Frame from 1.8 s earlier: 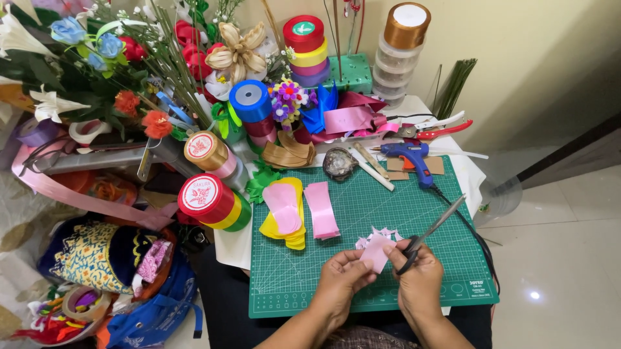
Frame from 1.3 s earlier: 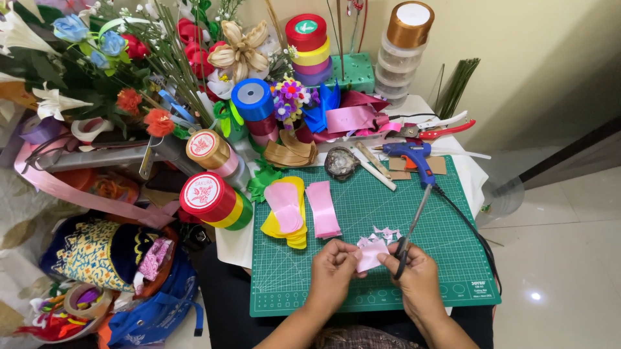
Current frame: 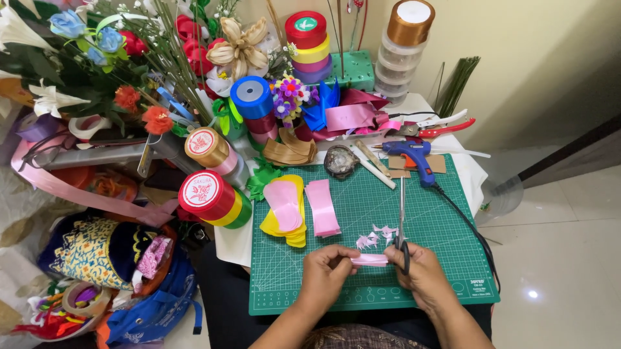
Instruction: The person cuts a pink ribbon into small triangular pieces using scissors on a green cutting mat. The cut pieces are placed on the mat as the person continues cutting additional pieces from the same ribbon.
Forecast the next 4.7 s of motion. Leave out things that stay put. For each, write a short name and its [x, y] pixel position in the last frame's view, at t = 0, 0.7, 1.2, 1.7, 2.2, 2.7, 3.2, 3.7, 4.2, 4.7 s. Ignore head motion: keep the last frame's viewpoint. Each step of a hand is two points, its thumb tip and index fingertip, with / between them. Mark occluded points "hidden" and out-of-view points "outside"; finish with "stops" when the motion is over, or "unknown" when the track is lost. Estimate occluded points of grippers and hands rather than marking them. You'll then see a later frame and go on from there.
black-handled scissors: [402, 238] [400, 238] [386, 248] [406, 238] [405, 239] [406, 237] [404, 239] [381, 273] stops
pink ribbon piece: [370, 260] [368, 259] [364, 280] [362, 263] [367, 265] [366, 265] [369, 267] [366, 250] stops
left hand: [352, 259]/[361, 254] [350, 258]/[359, 253] [367, 273]/[368, 271] [361, 253]/[363, 252] [368, 258]/[368, 254] [369, 258]/[367, 253] [371, 258]/[372, 264] [366, 240]/[368, 245] stops
right hand: [386, 250]/[390, 259] [379, 257]/[385, 256] [371, 276]/[378, 270] [378, 259]/[385, 255] [376, 258]/[384, 251] [377, 255]/[384, 252] [377, 256]/[383, 253] [372, 294]/[370, 292] [369, 293]/[372, 301] [368, 292]/[374, 301]

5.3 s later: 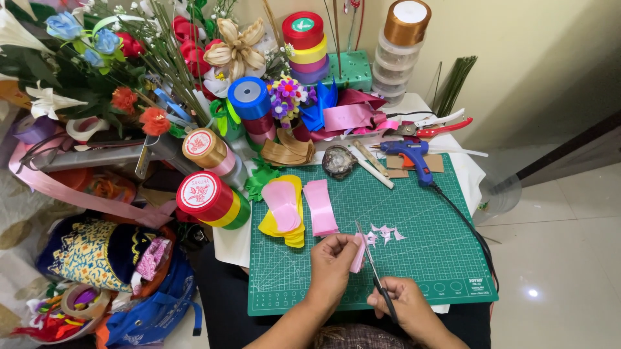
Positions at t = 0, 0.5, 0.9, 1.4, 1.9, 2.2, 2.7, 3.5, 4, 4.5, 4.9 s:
black-handled scissors: [376, 273] [379, 274] [380, 276] [380, 277] [382, 277] [394, 259] [396, 242] [401, 239] stops
pink ribbon piece: [358, 253] [363, 258] [361, 260] [360, 261] [361, 261] [361, 254] [358, 253] [368, 262] [280, 203] stops
left hand: [359, 238]/[361, 244] [366, 243]/[366, 251] [365, 245]/[364, 253] [365, 245]/[365, 250] [367, 246]/[366, 251] [358, 237]/[361, 239] [354, 236]/[358, 241] [360, 258]/[347, 231] [269, 206]/[254, 191] [322, 230]/[321, 208] [317, 225]/[325, 206]
right hand: [367, 296]/[376, 304] [371, 296]/[378, 306] [371, 298]/[384, 308] [372, 299]/[382, 308] [375, 297]/[388, 309] [378, 278]/[378, 279] [371, 263]/[377, 256] [374, 255]/[385, 254] [377, 259]/[380, 259] stops

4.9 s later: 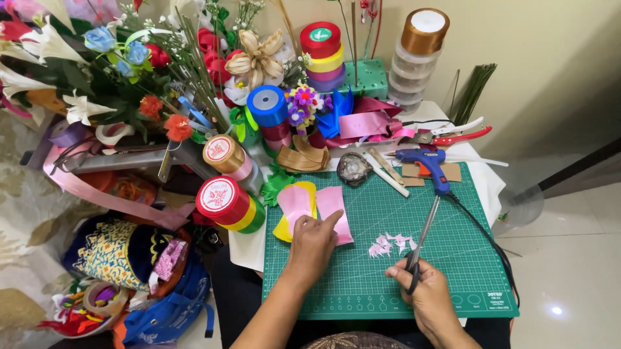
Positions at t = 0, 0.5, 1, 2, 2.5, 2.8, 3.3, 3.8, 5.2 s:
black-handled scissors: [417, 250] [414, 246] [403, 233] [406, 245] [401, 249] [402, 249] [413, 248] [403, 251] [406, 263]
pink ribbon piece: [334, 210] [333, 213] [358, 232] [373, 249] [372, 256] [373, 257] [369, 256] [369, 258] [368, 251]
left hand: [331, 232]/[340, 213] [331, 228]/[325, 204] [351, 241]/[347, 222] [366, 255]/[343, 220] [360, 253]/[340, 220] [359, 253]/[341, 221] [355, 251]/[338, 221] [354, 250]/[338, 222] [373, 258]/[352, 232]
right hand: [392, 269]/[395, 268] [386, 264]/[393, 261] [377, 250]/[378, 241] [379, 258]/[382, 253] [376, 259]/[380, 260] [377, 259]/[382, 261] [388, 256]/[390, 261] [376, 263]/[383, 266] [386, 260]/[389, 259]

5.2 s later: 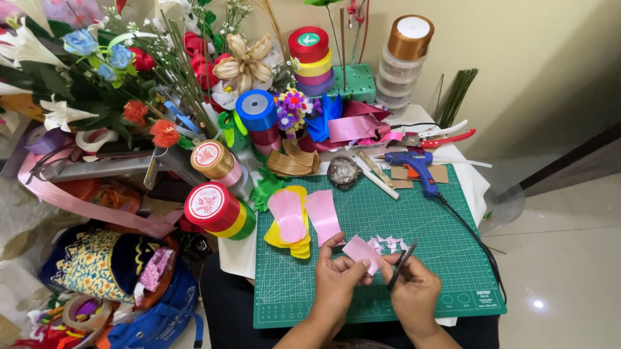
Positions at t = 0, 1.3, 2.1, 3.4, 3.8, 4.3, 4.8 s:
black-handled scissors: [400, 265] [376, 291] [408, 256] [391, 263] [401, 256] [396, 278] [383, 290]
pink ribbon piece: [362, 254] [356, 255] [362, 258] [369, 281] [372, 268] [363, 264] [370, 270]
left hand: [367, 261]/[345, 236] [360, 259]/[345, 237] [356, 263]/[350, 243] [362, 269]/[360, 243] [375, 267]/[356, 240] [361, 257]/[340, 231] [370, 262]/[348, 232]
right hand: [380, 263]/[383, 261] [366, 278]/[370, 269] [376, 266]/[378, 266] [367, 275]/[374, 271] [377, 265]/[383, 260] [380, 298]/[378, 296] [375, 312]/[375, 324]

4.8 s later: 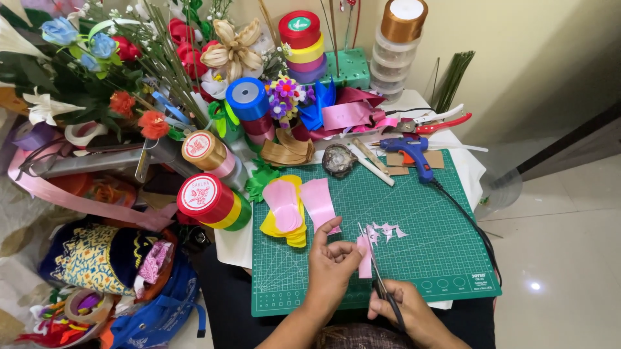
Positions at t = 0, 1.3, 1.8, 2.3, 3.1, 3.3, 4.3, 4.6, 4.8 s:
black-handled scissors: [377, 276] [376, 280] [381, 282] [383, 283] [388, 281] [388, 280] [403, 247] [408, 254] [409, 252]
pink ribbon piece: [364, 257] [357, 260] [359, 265] [357, 265] [361, 263] [361, 263] [368, 252] [364, 249] [325, 233]
left hand: [363, 248]/[342, 219] [357, 244]/[337, 219] [365, 249]/[347, 216] [365, 248]/[346, 215] [371, 249]/[358, 212] [370, 247]/[357, 212] [359, 247]/[360, 225] [360, 260]/[358, 237] [325, 233]/[311, 220]
right hand: [370, 298]/[370, 309] [368, 303]/[377, 311] [372, 301]/[383, 312] [373, 303]/[384, 313] [380, 297]/[394, 311] [379, 297]/[394, 311] [378, 264]/[383, 256] stops

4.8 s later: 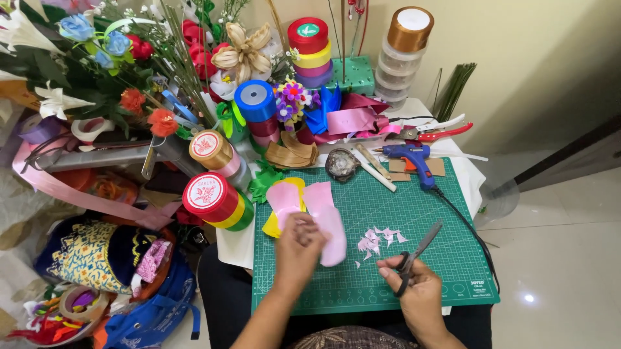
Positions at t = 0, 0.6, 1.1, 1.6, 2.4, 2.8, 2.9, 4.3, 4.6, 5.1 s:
black-handled scissors: [410, 258] [405, 261] [404, 259] [414, 269] [407, 255] [402, 257] [405, 256] [413, 243] stops
pink ribbon piece: [330, 236] [289, 206] stops
pink ribbon piece: [318, 197] [318, 197] [318, 197] [372, 258] [368, 264] [372, 268] [371, 268] [372, 263] stops
left hand: [328, 236]/[314, 223] [283, 204]/[278, 193] [324, 228]/[325, 207] [369, 275]/[370, 236] [360, 264]/[369, 256] [374, 269]/[374, 266] [370, 269]/[373, 267] [374, 274]/[368, 269] [373, 274]/[366, 271] [378, 278]/[366, 272]
right hand: [383, 270]/[387, 262] [380, 275]/[383, 267] [380, 274]/[383, 267] [380, 279]/[384, 264] [376, 268]/[384, 261] [378, 265]/[386, 259] [377, 264]/[386, 258] [383, 254]/[390, 250] stops

